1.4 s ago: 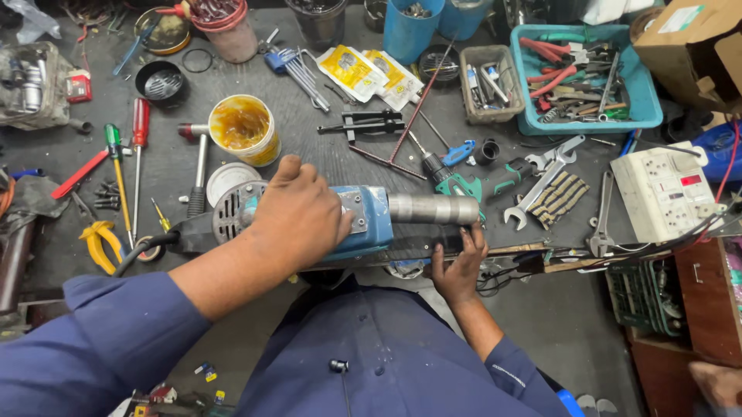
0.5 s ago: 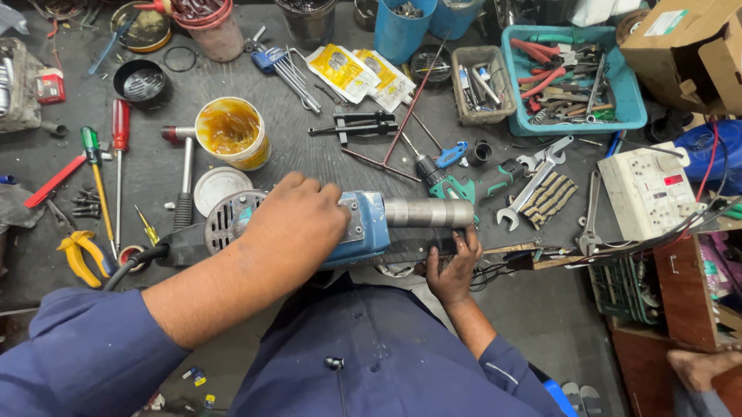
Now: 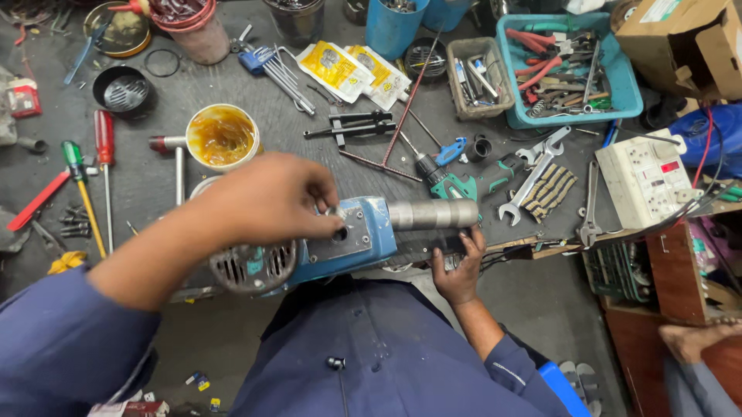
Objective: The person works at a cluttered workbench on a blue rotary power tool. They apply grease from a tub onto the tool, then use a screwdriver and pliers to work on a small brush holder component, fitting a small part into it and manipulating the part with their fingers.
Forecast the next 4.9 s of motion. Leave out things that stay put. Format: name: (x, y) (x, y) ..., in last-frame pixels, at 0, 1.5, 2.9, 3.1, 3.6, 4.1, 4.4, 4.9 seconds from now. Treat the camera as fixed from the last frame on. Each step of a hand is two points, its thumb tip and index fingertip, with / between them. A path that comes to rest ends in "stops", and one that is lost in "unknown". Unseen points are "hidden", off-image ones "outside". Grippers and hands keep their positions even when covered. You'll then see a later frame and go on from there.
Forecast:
small round silver cap: (336, 213) (174, 189) stops
left hand: (337, 228)/(331, 202) (185, 219)/(180, 203) (209, 190)/(194, 188) (173, 111)/(158, 94) (179, 65)/(167, 46) outside/(5, 172) (81, 231)/(85, 214) (117, 206)/(137, 213)
right hand: (430, 236)/(462, 213) (390, 298)/(427, 250) (387, 288)/(433, 238) (383, 288)/(430, 238) (385, 297)/(418, 251) (393, 298)/(402, 262) (388, 301)/(400, 259) (385, 318)/(416, 258)

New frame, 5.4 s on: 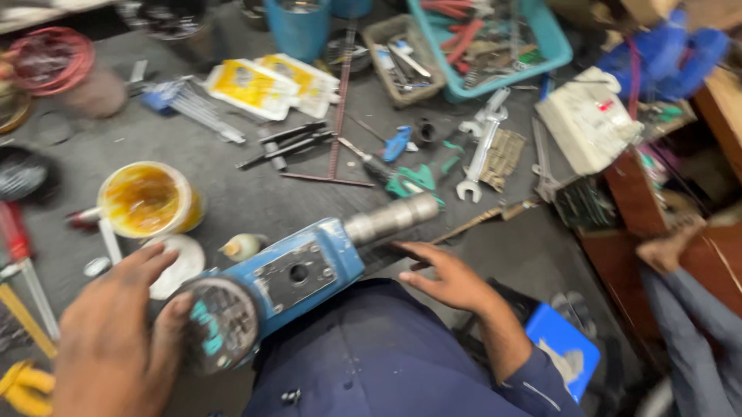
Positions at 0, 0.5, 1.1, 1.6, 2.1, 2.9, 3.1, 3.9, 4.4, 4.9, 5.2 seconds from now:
yellow oil squeeze bottle: (242, 247) (242, 247) (238, 243) (201, 250) (103, 262) (140, 266) (206, 269) (249, 275) (244, 285) (252, 303) (252, 308)
left hand: (185, 300)/(164, 257) (196, 327)/(151, 270) (144, 348)/(135, 281) (125, 272)/(163, 210) (26, 298)/(81, 235) (125, 294)/(73, 223) (232, 288)/(155, 224) (277, 291)/(236, 239) (267, 294)/(230, 247) (269, 302)/(236, 275) (266, 308)/(235, 282)
right hand: (404, 280)/(398, 244) (344, 237)/(334, 203) (262, 246)/(216, 247) (247, 264)/(185, 254) (325, 323)/(298, 254) (333, 290)/(331, 265) (350, 230)/(364, 232) (340, 215)/(340, 209) stops

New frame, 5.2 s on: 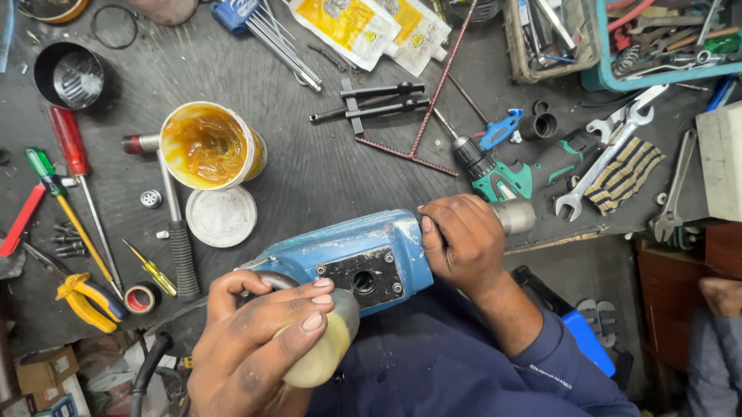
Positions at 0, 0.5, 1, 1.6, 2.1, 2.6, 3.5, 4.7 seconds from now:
yellow oil squeeze bottle: (321, 338) (318, 339) (324, 333) (324, 342) (320, 346) (314, 327) (313, 325) (29, 367)
left hand: (335, 339)/(313, 321) (330, 335)/(303, 315) (339, 328)/(313, 308) (346, 336)/(317, 321) (339, 341)/(314, 329) (325, 316)/(305, 300) (312, 305)/(307, 295) (82, 364)/(63, 293)

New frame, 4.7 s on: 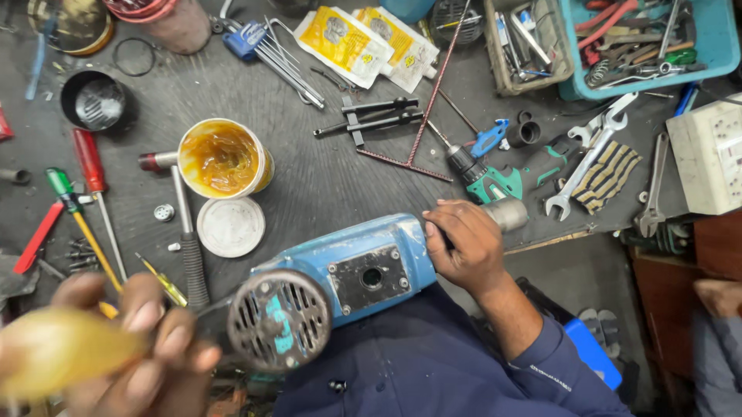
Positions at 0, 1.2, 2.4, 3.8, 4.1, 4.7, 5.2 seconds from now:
small round silver cap: (163, 213) (163, 213) (159, 216) outside outside outside outside
yellow oil squeeze bottle: (72, 351) (92, 69) (157, 83) stops
left hand: (118, 349)/(98, 287) (143, 87)/(94, 43) (179, 218)/(170, 198) outside outside outside outside
right hand: (429, 220)/(432, 216) (453, 231)/(454, 226) (458, 294)/(463, 289) outside/(308, 377) outside/(294, 397) outside/(334, 397) outside/(435, 395)

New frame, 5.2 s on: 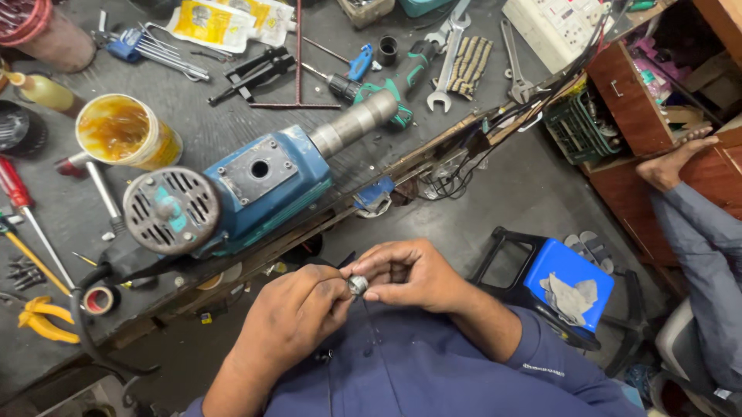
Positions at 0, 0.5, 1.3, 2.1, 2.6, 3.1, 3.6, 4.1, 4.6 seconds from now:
small round silver cap: (357, 284) (376, 262) (248, 184) (237, 189) stops
small blue and white tube: hidden hidden hidden hidden hidden hidden (332, 88) (252, 264) (226, 323)
left hand: (348, 299)/(340, 289) (334, 304)/(321, 299) (57, 372)/(23, 378) (91, 298)/(73, 299) (78, 277)/(60, 279) (112, 300)/(95, 300) (270, 224)/(249, 207) (253, 278)/(247, 256) (206, 344)/(199, 321)
right hand: (373, 294)/(356, 269) (391, 267)/(381, 244) (269, 199)/(267, 183) (333, 143)/(342, 146) outside outside (336, 71)/(347, 62) (272, 265)/(262, 266) (245, 334)/(227, 301)

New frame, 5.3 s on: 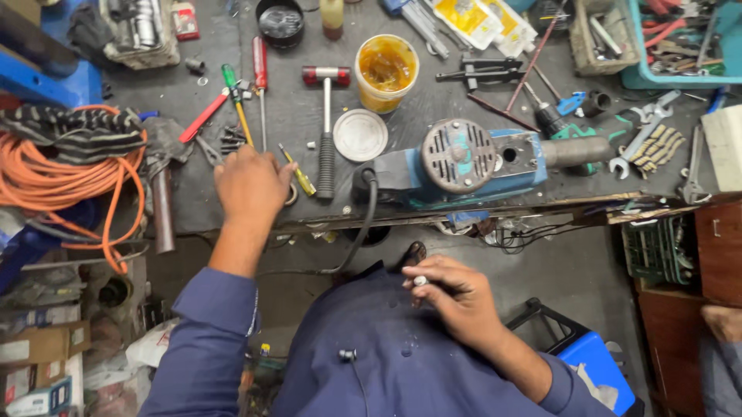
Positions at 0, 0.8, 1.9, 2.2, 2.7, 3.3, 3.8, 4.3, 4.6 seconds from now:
small blue and white tube: (420, 280) (434, 309) (415, 315) (419, 298) (462, 294) (477, 301) (438, 313) (439, 311) (434, 305)
small yellow tester screwdriver: (299, 173) (378, 290) (368, 324) (377, 309) (424, 291) (454, 315) (416, 308) (421, 316) (424, 317)
left hand: (298, 166)/(274, 165) (363, 289)/(383, 259) (379, 336)/(394, 322) (386, 320)/(397, 307) (413, 301)/(430, 293) (463, 316)/(479, 304) (419, 318)/(429, 306) (418, 322)/(426, 310) (415, 314)/(430, 301)
right hand: (418, 288)/(407, 271) (437, 311)/(424, 307) (432, 316)/(415, 304) (436, 306)/(421, 289) (470, 290)/(462, 283) (476, 307)/(469, 295) (436, 319)/(427, 310) (439, 318)/(432, 305) (433, 311)/(426, 300)

